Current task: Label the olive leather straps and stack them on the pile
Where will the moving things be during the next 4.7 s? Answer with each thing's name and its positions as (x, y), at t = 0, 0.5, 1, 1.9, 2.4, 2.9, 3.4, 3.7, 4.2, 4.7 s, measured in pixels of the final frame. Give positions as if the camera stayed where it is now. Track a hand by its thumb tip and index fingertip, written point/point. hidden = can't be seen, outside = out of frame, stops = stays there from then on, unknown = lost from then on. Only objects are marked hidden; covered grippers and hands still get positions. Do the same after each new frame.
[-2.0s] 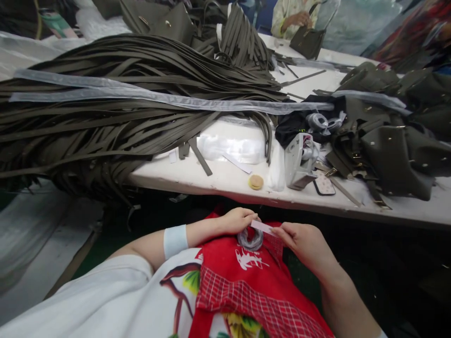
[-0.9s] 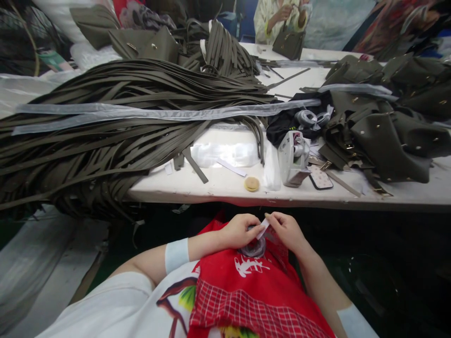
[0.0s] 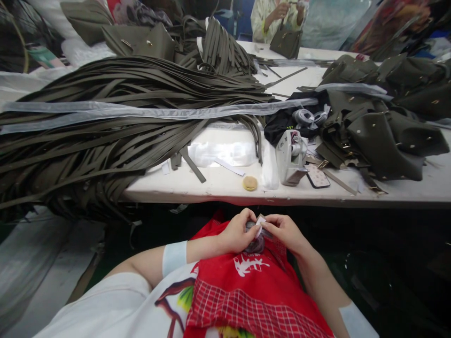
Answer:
coiled olive strap in clear sleeve: (254, 240) (249, 240) (256, 234) (262, 229) (229, 197) (222, 193) stops
white paper label: (260, 224) (254, 226) (258, 225) (257, 225) (227, 187) (215, 184) stops
left hand: (258, 227)/(255, 225) (257, 234)/(256, 227) (263, 226)/(261, 220) (263, 223)/(259, 218) (228, 185)/(229, 184) (218, 181)/(221, 181) stops
right hand: (262, 224)/(259, 226) (261, 229)/(256, 229) (294, 202)/(289, 196) (309, 162)/(304, 163) (296, 155)/(295, 146) (299, 149)/(295, 148) (299, 149)/(294, 148) (299, 149)/(294, 149) (299, 148)/(295, 148) (301, 144)/(297, 144)

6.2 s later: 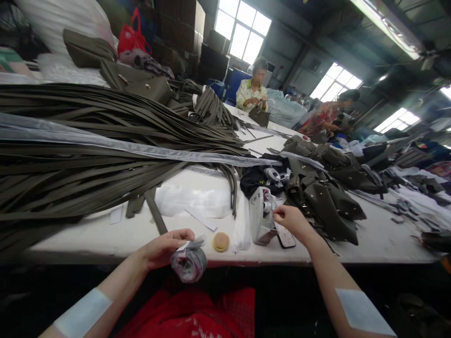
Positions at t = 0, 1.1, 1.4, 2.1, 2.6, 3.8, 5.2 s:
coiled olive strap in clear sleeve: (189, 262) (190, 263) (191, 262) (194, 262) (192, 264) (230, 257) (233, 262)
white paper label: (183, 248) (183, 248) (183, 247) (184, 247) (184, 249) (232, 259) (230, 260)
left hand: (188, 245)/(192, 243) (189, 246)/(191, 244) (188, 246)/(190, 244) (188, 246)/(189, 244) (189, 247)/(189, 247) (232, 260)/(233, 251) (232, 264)/(237, 256)
right hand: (277, 218)/(273, 218) (273, 239)/(274, 240) (273, 244)/(273, 244) (288, 259)/(290, 267) (346, 258)/(327, 262) (257, 263)/(256, 267) (230, 269)/(226, 273)

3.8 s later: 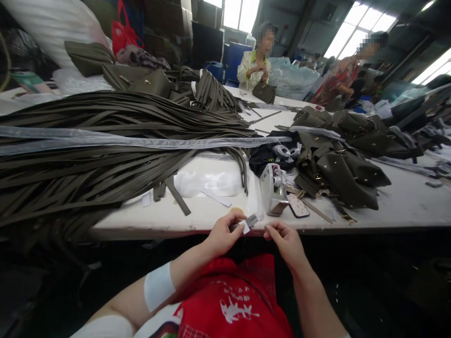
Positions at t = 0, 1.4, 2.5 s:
coiled olive strap in clear sleeve: (243, 225) (240, 225) (282, 153)
left hand: (245, 227)/(246, 220) (244, 228)/(248, 223) (217, 210)/(219, 198)
right hand: (267, 228)/(267, 232) (243, 232)/(240, 237) (281, 166)/(282, 162)

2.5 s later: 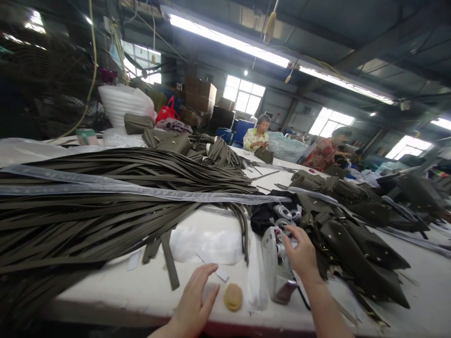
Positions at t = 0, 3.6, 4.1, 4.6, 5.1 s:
olive strap in clear sleeve: (144, 192) hidden hidden outside outside

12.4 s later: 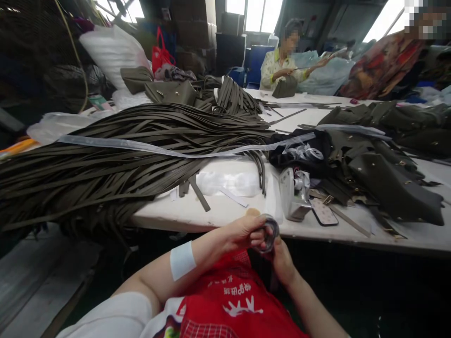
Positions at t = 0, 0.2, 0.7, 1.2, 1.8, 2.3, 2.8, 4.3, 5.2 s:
olive strap in clear sleeve: (266, 234) (260, 226) (247, 231) (246, 288) (240, 280) (232, 282) (234, 281) (232, 274) (236, 284)
white paper label: (234, 198) (234, 198) (234, 198) (234, 198) (234, 198) (226, 196) (228, 193) hidden (239, 260)
left hand: (264, 216)/(269, 235) (255, 209)/(264, 223) (244, 213)/(251, 212) (256, 260)/(264, 242) (241, 267)/(245, 273) (238, 263)/(243, 269) (239, 265)/(245, 266) (231, 255)/(243, 263) (239, 266)/(239, 278)
right hand: (276, 234)/(262, 245) (266, 230)/(257, 227) (245, 238)/(244, 227) (248, 277)/(242, 277) (237, 285)/(237, 279) (233, 199)/(235, 199) (235, 196)/(236, 198) (231, 273)/(241, 280) (241, 248)/(245, 261)

